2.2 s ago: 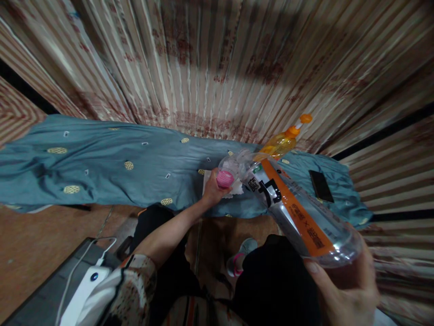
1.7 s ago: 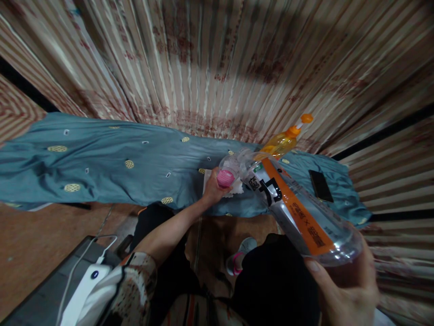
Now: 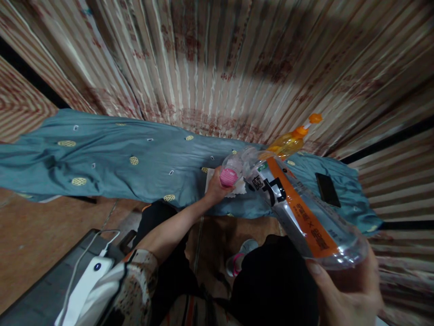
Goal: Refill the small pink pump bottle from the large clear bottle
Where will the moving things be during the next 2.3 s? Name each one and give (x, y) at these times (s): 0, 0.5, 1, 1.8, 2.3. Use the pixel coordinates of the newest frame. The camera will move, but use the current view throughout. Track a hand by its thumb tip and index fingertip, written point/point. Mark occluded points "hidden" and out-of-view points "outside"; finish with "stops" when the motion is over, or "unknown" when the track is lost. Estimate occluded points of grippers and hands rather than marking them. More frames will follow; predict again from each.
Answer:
large clear bottle with orange and silver label: (304, 209) (299, 206) (292, 202) (285, 193) (290, 197)
right hand: (300, 250)/(347, 229) (300, 248)/(339, 224) (305, 242)/(324, 220) (311, 225)/(298, 215) (317, 231)/(307, 216)

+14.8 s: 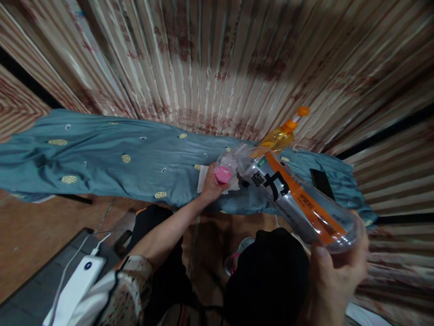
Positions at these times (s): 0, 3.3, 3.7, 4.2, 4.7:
right hand: (309, 237)/(354, 215) (318, 233)/(356, 210) stops

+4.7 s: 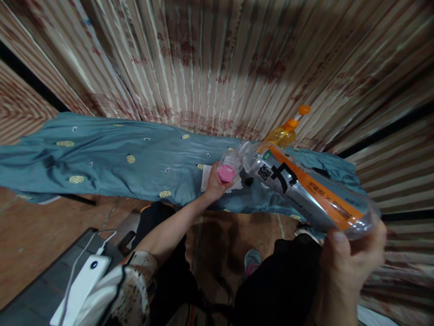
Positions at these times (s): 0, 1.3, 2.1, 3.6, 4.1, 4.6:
right hand: (321, 228)/(362, 204) (322, 226)/(357, 205) (323, 226)/(359, 205) (329, 212)/(347, 189) unknown

